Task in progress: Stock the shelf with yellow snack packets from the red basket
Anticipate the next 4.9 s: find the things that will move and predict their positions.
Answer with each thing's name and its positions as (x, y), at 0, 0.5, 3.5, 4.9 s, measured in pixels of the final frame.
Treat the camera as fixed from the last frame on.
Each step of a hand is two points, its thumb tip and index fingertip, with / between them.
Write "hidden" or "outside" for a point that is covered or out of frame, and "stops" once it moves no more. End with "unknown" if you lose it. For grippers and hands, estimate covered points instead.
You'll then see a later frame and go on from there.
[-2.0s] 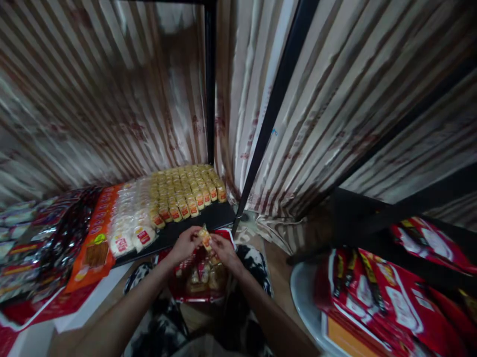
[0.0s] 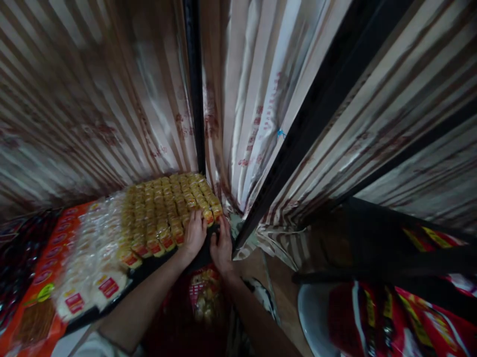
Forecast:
yellow snack packet: hidden hidden (185, 297) (199, 223)
left hand: (203, 220)/(205, 211) (204, 219)/(206, 211) (189, 301)/(186, 288) (196, 226)/(197, 218)
right hand: (216, 235)/(219, 216) (217, 233)/(215, 215) (199, 307)/(197, 289) (206, 245)/(201, 228)

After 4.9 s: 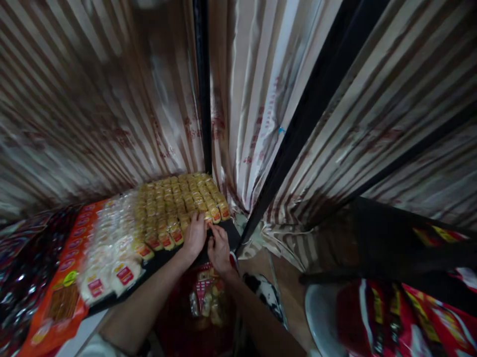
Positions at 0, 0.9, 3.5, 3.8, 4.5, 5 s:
yellow snack packet: hidden hidden hidden hidden (202, 247) (199, 226)
left hand: (204, 221)/(205, 215) (207, 236)/(207, 222) unknown
right hand: (213, 240)/(209, 224) (211, 237)/(208, 223) (211, 273)/(210, 280) (207, 287)/(207, 285) (207, 256)/(205, 248) (205, 234)/(204, 227)

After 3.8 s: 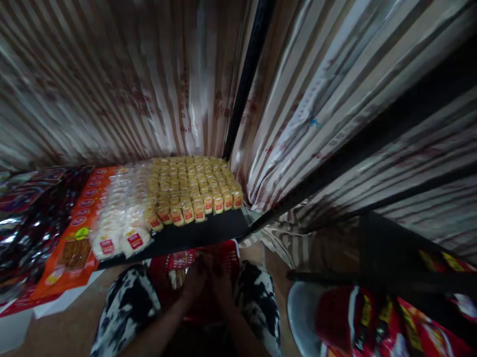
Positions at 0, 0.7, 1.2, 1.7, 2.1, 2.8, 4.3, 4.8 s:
yellow snack packet: hidden (213, 229) (212, 209) stops
left hand: (203, 268)/(206, 259) (210, 237)/(210, 229) (209, 215)/(211, 212) (211, 215)/(211, 206) (209, 220)/(209, 207) (209, 228)/(211, 215) unknown
right hand: (210, 266)/(209, 264) (218, 239)/(217, 230) (217, 217)/(216, 211) (217, 218)/(219, 210) (215, 220)/(214, 211) (216, 221)/(211, 209) (184, 293)/(181, 287) (185, 288)/(186, 273)

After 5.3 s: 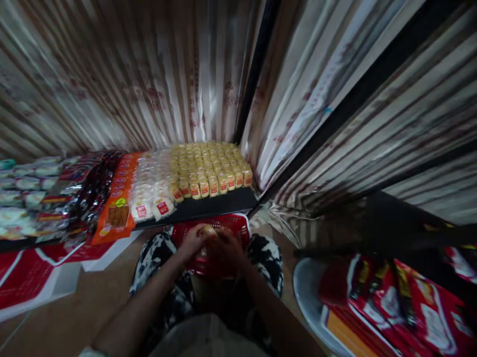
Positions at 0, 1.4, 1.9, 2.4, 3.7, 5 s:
yellow snack packet: (208, 231) (181, 203) (185, 191) stops
left hand: (211, 233)/(212, 228) (177, 205)/(176, 195) (182, 196)/(183, 187) (181, 202)/(183, 193) unknown
right hand: (214, 236)/(211, 233) (188, 217)/(185, 209) (191, 212)/(187, 197) (192, 211)/(188, 197) unknown

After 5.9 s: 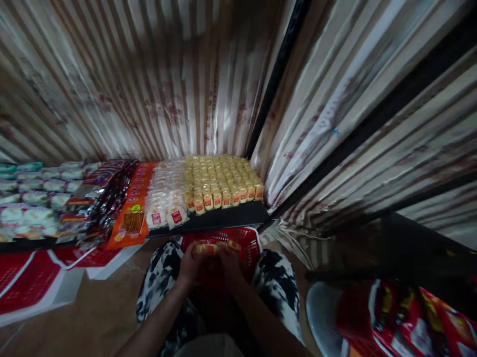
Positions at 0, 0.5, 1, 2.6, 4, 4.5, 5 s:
yellow snack packet: (206, 249) (184, 212) (191, 208) (190, 205) (189, 209) stops
yellow snack packet: hidden hidden hidden hidden hidden (216, 255) (226, 255)
left hand: (202, 250)/(201, 243) (183, 215)/(182, 204) (187, 209)/(190, 200) (192, 210)/(191, 203) unknown
right hand: (214, 248)/(210, 251) (201, 220)/(195, 210) (205, 218)/(200, 209) (206, 217)/(201, 207) (208, 249)/(208, 246) (220, 250)/(217, 253) (234, 246)/(231, 243)

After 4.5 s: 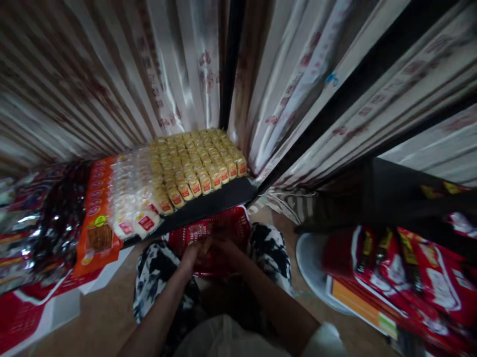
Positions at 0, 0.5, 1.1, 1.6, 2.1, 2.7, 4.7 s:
yellow snack packet: (206, 245) (211, 237) (213, 229) (215, 221) (231, 184) (233, 172) (250, 181)
left hand: (205, 246)/(207, 248) (206, 246)/(210, 245) (212, 247)/(212, 240) (220, 228)/(216, 223) (240, 182)/(242, 175) (248, 171)/(248, 169) unknown
right hand: (208, 241)/(207, 243) (220, 239)/(218, 234) (226, 236)/(222, 221) (232, 228)/(232, 219) (236, 209)/(240, 192) (241, 196)/(249, 176) unknown

